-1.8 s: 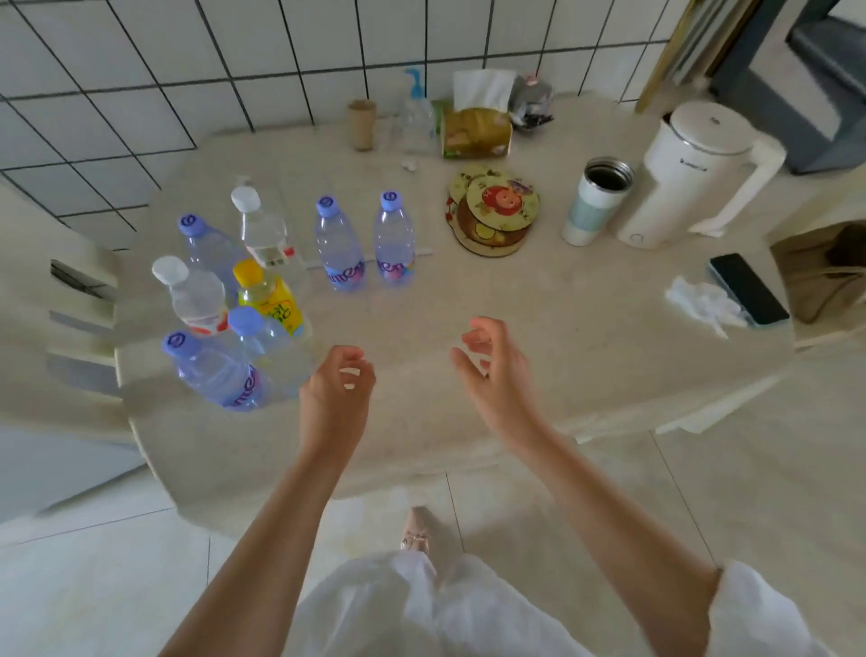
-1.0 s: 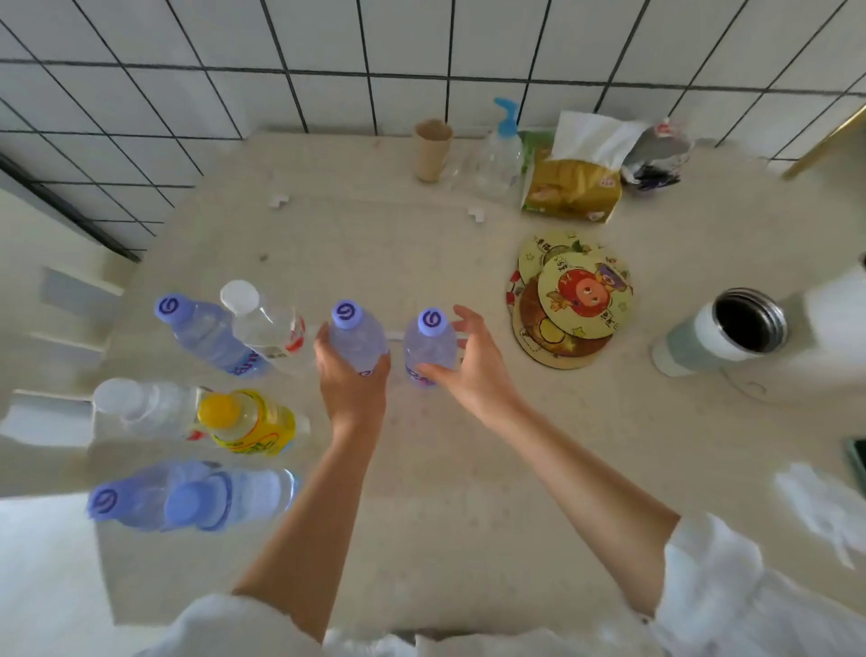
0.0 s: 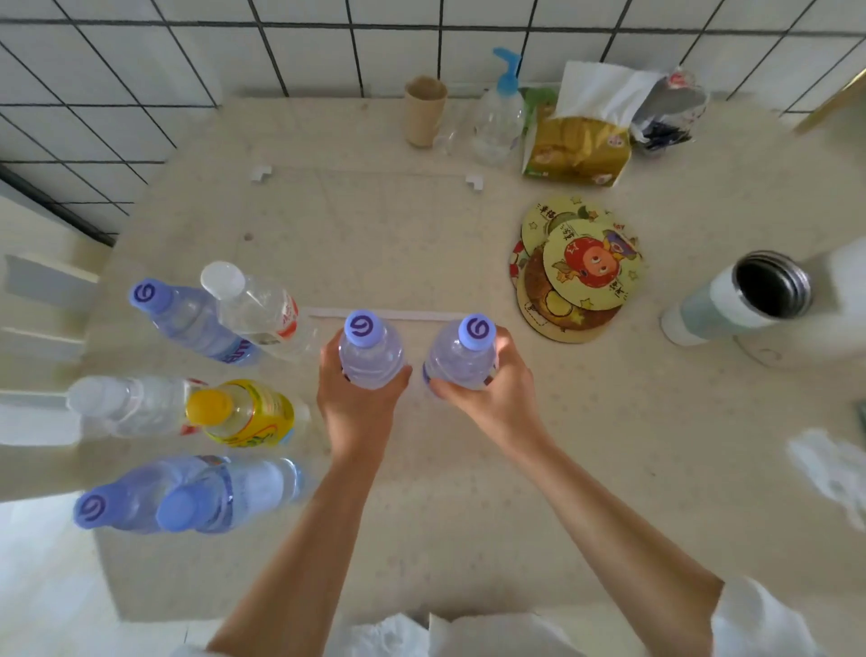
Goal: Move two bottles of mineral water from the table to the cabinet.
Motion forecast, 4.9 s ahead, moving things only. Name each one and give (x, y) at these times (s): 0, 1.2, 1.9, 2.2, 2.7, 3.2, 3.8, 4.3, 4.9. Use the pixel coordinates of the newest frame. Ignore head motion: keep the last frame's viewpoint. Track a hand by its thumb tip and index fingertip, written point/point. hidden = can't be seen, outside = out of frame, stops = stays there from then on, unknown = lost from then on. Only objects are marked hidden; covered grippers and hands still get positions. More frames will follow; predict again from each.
blue Ganten water bottle with pink-patterned label: (371, 352) outside hidden hidden hidden hidden hidden hidden hidden
blue Ganten water bottle with rainbow label: (460, 355) outside hidden hidden hidden hidden hidden hidden hidden
left hand: (409, 368)/(360, 337) outside unknown
right hand: (430, 385)/(467, 335) outside unknown

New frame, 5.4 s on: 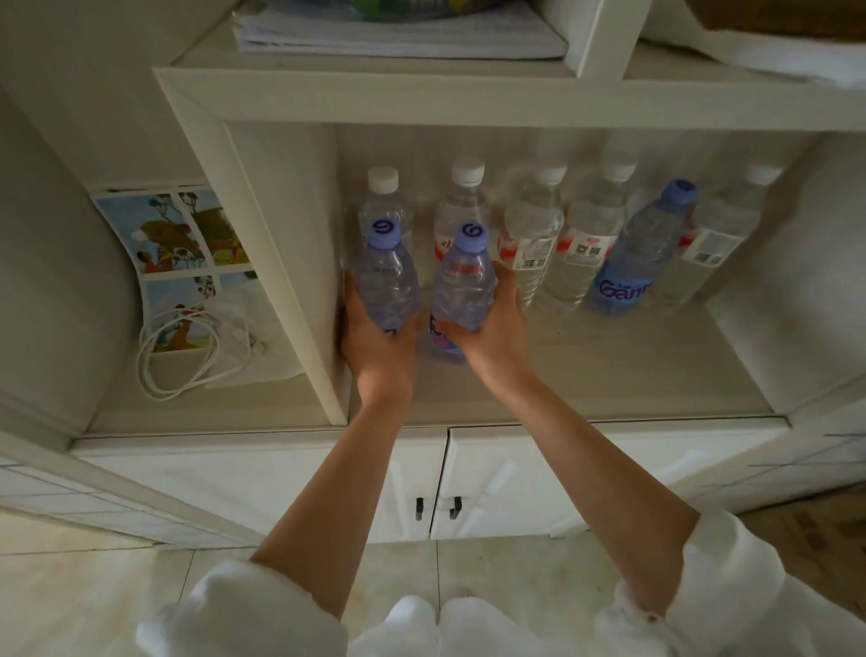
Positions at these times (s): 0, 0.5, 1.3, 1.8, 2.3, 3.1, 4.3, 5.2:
left hand: (420, 307)/(372, 278) (409, 348)/(365, 310) outside unknown
right hand: (434, 326)/(471, 271) (447, 357)/(478, 320) outside unknown

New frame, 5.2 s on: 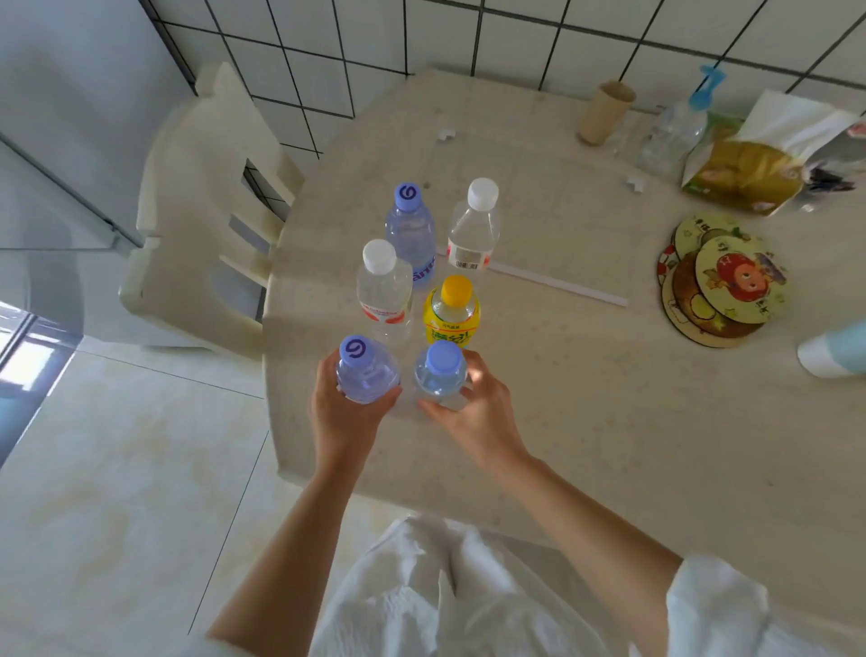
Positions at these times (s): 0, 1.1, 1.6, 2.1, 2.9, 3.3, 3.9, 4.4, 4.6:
blue Ganten water bottle with blue label: (365, 370) outside outside outside hidden hidden hidden hidden hidden
clear water bottle with plain blue cap: (441, 373) (414, 646) outside outside hidden hidden hidden hidden hidden
left hand: (402, 390)/(360, 361) outside outside outside unknown
right hand: (411, 400)/(439, 352) outside/(402, 587) outside outside unknown

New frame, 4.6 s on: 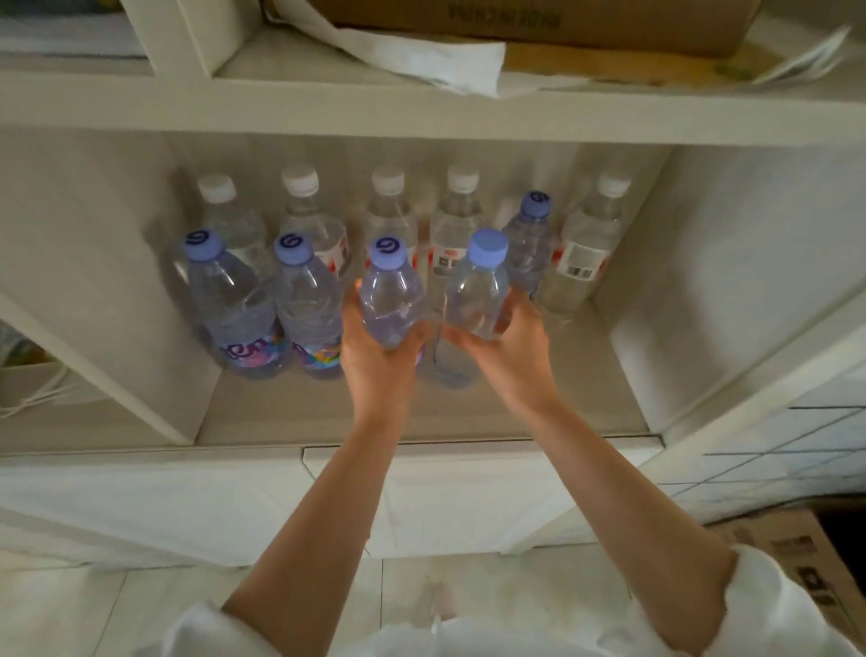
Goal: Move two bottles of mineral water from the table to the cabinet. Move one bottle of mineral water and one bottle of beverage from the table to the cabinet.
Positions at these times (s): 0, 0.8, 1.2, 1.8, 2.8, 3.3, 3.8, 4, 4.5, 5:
clear water bottle with plain blue cap: (472, 305) (464, 293) stops
left hand: (426, 322)/(367, 283) (432, 335)/(357, 287) (399, 391)/(388, 364) outside unknown
right hand: (444, 330)/(477, 302) (446, 335)/(486, 291) (457, 404)/(477, 373) (434, 600)/(426, 561) unknown

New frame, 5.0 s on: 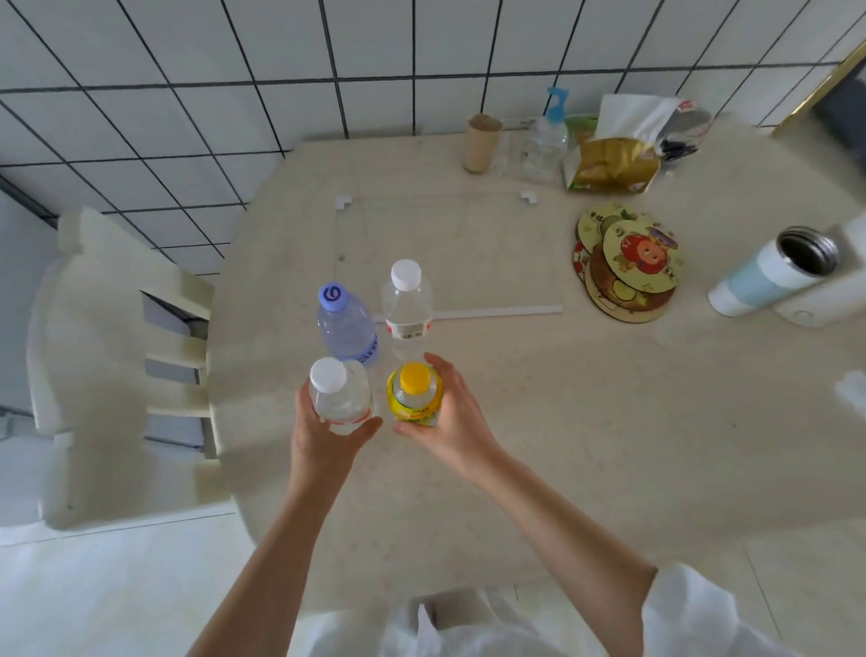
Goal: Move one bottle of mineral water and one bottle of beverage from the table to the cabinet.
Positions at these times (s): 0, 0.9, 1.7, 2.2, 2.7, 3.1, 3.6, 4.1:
white-capped Wahaha water bottle with red label: (340, 394) (352, 411) (536, 513) outside outside hidden hidden hidden
yellow-capped beverage bottle with yellow label: (414, 392) (441, 400) (623, 614) outside hidden hidden hidden hidden
left hand: (388, 421)/(329, 381) (393, 434)/(349, 405) (547, 575)/(529, 493) outside outside unknown
right hand: (390, 426)/(425, 354) (416, 430)/(445, 382) (563, 613)/(654, 606) outside unknown

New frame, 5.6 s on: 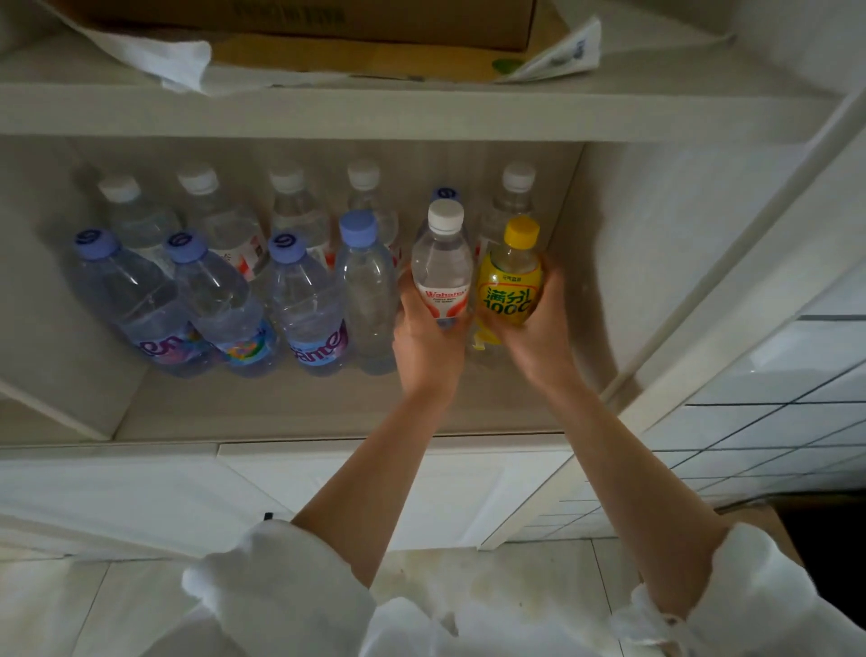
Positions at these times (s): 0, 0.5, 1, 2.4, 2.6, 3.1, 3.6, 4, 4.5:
left hand: (477, 301)/(410, 259) (459, 330)/(416, 293) (418, 394)/(413, 367) unknown
right hand: (471, 310)/(527, 258) (484, 312)/(525, 283) (489, 383)/(520, 355) unknown

